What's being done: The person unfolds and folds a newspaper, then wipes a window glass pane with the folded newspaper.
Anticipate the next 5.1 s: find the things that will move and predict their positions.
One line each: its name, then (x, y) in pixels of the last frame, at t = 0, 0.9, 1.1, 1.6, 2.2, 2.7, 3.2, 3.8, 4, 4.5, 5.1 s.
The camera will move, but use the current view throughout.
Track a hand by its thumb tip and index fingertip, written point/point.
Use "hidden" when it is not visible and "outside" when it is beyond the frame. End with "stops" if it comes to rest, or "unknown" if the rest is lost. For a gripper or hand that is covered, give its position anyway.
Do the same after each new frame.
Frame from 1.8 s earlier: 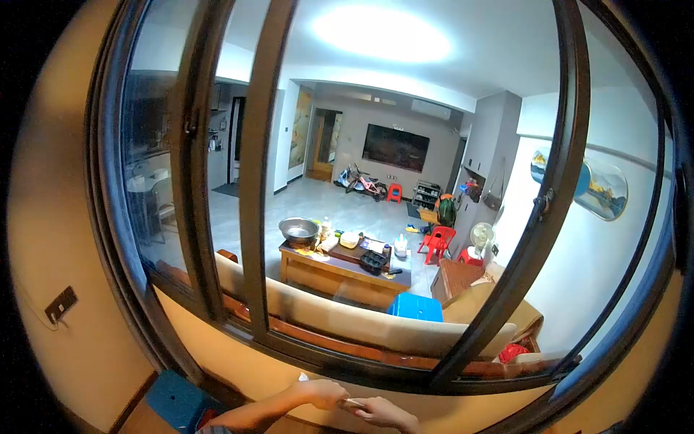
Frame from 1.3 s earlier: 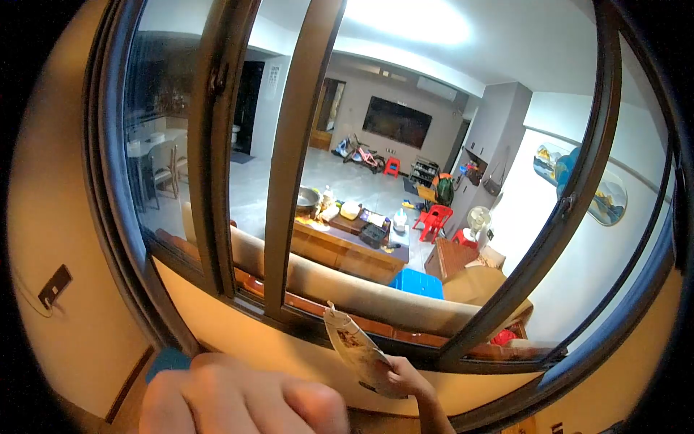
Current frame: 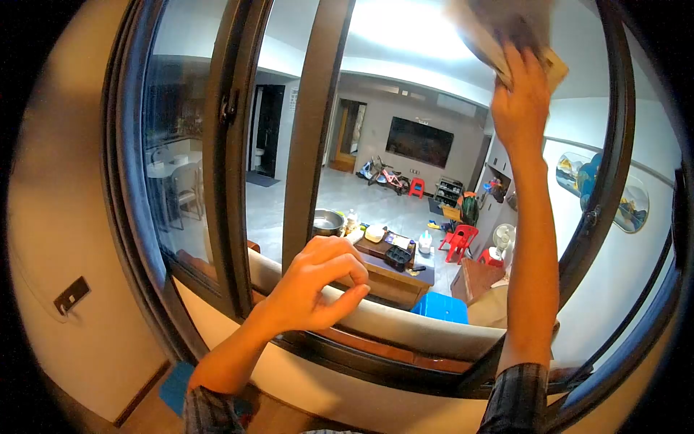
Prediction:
newspaper: (505, 38) (379, 124) (378, 200) (419, 209) (364, 138) (345, 349) (371, 417) (444, 360) (627, 203) outside outside
left hand: (364, 287)/(356, 283) (297, 224)/(296, 227) (288, 223)/(290, 229) (270, 258)/(272, 264) (262, 289)/(267, 294) (285, 358)/(285, 360) (354, 410)/(341, 381) (344, 381)/(346, 374) (330, 353)/(339, 359) (295, 254)/(292, 246) (299, 261)/(297, 257)
right hand: (497, 80)/(504, 40) (368, 170)/(348, 126) (352, 246)/(344, 207) (395, 224)/(407, 191) (345, 176)/(336, 138) (332, 369)/(323, 351) (386, 414)/(370, 410) (483, 355)/(467, 341) (633, 210)/(620, 190) outside outside

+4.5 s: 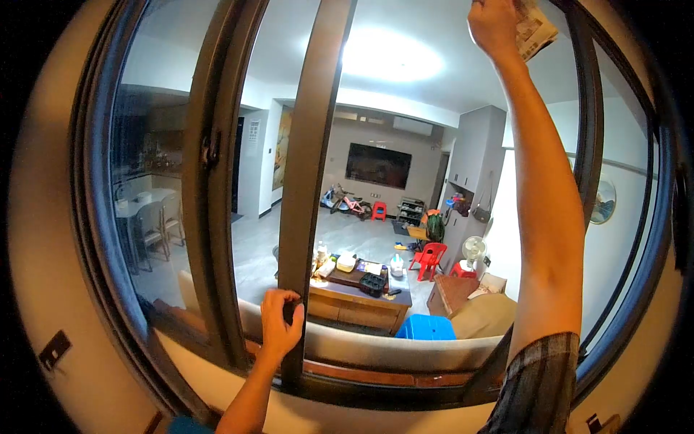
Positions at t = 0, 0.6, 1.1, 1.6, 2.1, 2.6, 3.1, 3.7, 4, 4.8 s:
newspaper: (529, 27) (473, 41) (371, 215) (393, 368) (420, 273) (386, 151) (410, 61) (363, 96) (335, 188) (371, 398)
left hand: (299, 308)/(295, 300) (299, 312)/(295, 307) (294, 333)/(289, 328) (361, 416)/(335, 378) (369, 319)/(367, 308) (346, 168)/(344, 159) (377, 18)/(362, 11) (334, 95)/(325, 80) (305, 231)/(297, 213) (345, 420)/(336, 415)
right hand: outside (421, 25)/(421, 8) (374, 259)/(355, 239) (433, 361)/(415, 367) (470, 268)/(459, 257) (471, 141)/(502, 114) (404, 6)/outside (366, 65)/(380, 35) (334, 185)/(350, 141) (383, 415)/(394, 387)

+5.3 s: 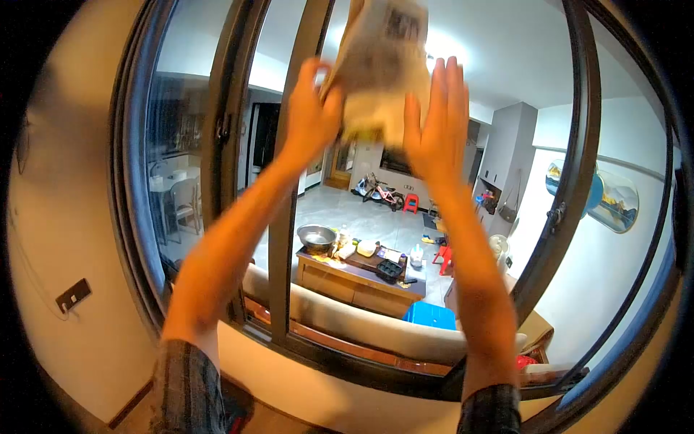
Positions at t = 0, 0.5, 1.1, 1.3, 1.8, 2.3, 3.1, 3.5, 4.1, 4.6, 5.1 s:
newspaper: (380, 71) (387, 32) (343, 93) (316, 229) (356, 372) (489, 136) (487, 220) (471, 319) (389, 364) (265, 333) (365, 372)
left hand: (335, 87)/(331, 69) (359, 10)/outside (317, 125)/(312, 106) (305, 273)/(298, 252) (324, 384)/(321, 369) (462, 110)/(452, 92) (457, 245)/(461, 232) (433, 344)/(436, 335) (354, 370)/(355, 365) (246, 353)/(243, 342) (323, 375)/(324, 370)
right hand: (408, 99)/(439, 59) outside (341, 90)/(354, 57) (322, 238)/(329, 202) (365, 393)/(371, 379) (514, 114)/(529, 85) (488, 210)/(519, 189) (456, 319)/(485, 308) (374, 367)/(396, 358) (330, 417)/(336, 399) (382, 401)/(377, 401)

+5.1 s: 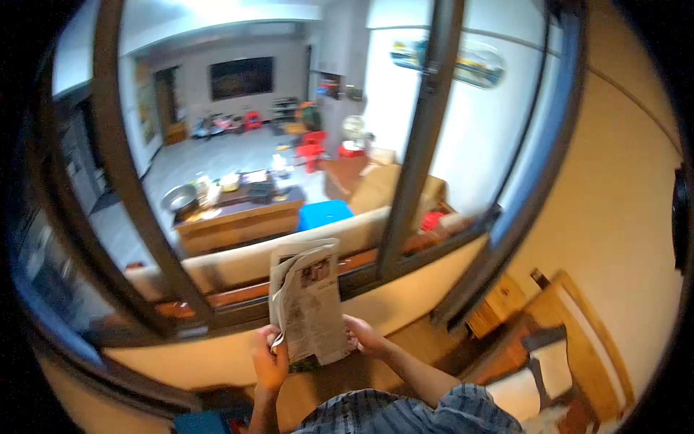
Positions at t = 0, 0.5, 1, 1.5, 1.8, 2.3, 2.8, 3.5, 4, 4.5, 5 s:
newspaper: (308, 304) (365, 306) (465, 259) (488, 243) (496, 249) (502, 249) (499, 261) (512, 251) (507, 255) (508, 268) (504, 271)
left hand: (279, 335)/(275, 330) (344, 332)/(342, 328) (461, 286)/(455, 276) (461, 269)/(454, 261) (450, 270)/(448, 272) (454, 256)/(454, 254) (473, 231)/(469, 225) (482, 241)/(479, 244) stops
right hand: (342, 319)/(337, 320) (390, 320)/(384, 319) (473, 271)/(464, 263) (513, 249)/(504, 249) (534, 245)/(527, 244) (555, 252)/(545, 249) (528, 273)/(529, 271) (538, 268)/(535, 268) (544, 261)/(542, 259) stops

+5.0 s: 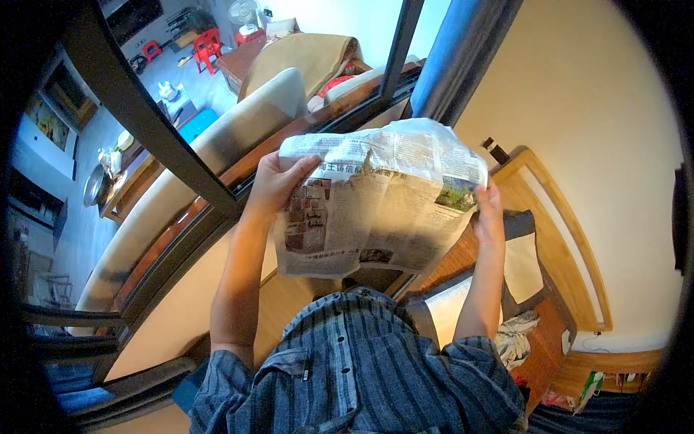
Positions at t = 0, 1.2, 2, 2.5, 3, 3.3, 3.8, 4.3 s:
newspaper: (377, 201) (364, 193) (388, 183) (408, 190) (423, 170) (403, 182) (401, 139) (377, 159)
left hand: (315, 159)/(316, 157) (408, 231)/(404, 222) (427, 197)/(405, 157) (355, 130)/(337, 110) (370, 105)/(376, 107) (371, 122)/(371, 129) (418, 160)/(412, 155) (425, 171)/(406, 155)
right hand: (474, 179)/(470, 173) (425, 194)/(397, 191) (437, 190)/(411, 181) (487, 175)/(474, 166) (501, 177)/(493, 173) (476, 184)/(485, 178) (429, 155)/(406, 137) (426, 159)/(398, 136)

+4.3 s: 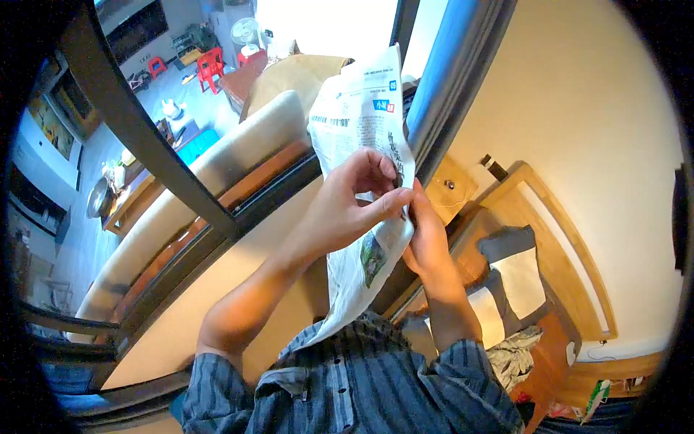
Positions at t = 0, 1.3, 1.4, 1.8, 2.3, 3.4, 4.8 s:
newspaper: (363, 184) (360, 202) (357, 209) (356, 195) (351, 195) (363, 119) (462, 144)
left hand: (408, 195)/(391, 180) (382, 167)/(372, 171) (379, 164)/(370, 168) (375, 158)/(368, 166) (381, 158)/(363, 151) (208, 15)/(212, 14) (337, 157)/(376, 166)
right hand: (411, 183)/(385, 161) (385, 206)/(385, 155) (382, 210)/(380, 158) (383, 201)/(377, 154) (378, 184)/(375, 136) (551, 155)/(559, 156) (594, 113)/(586, 105)

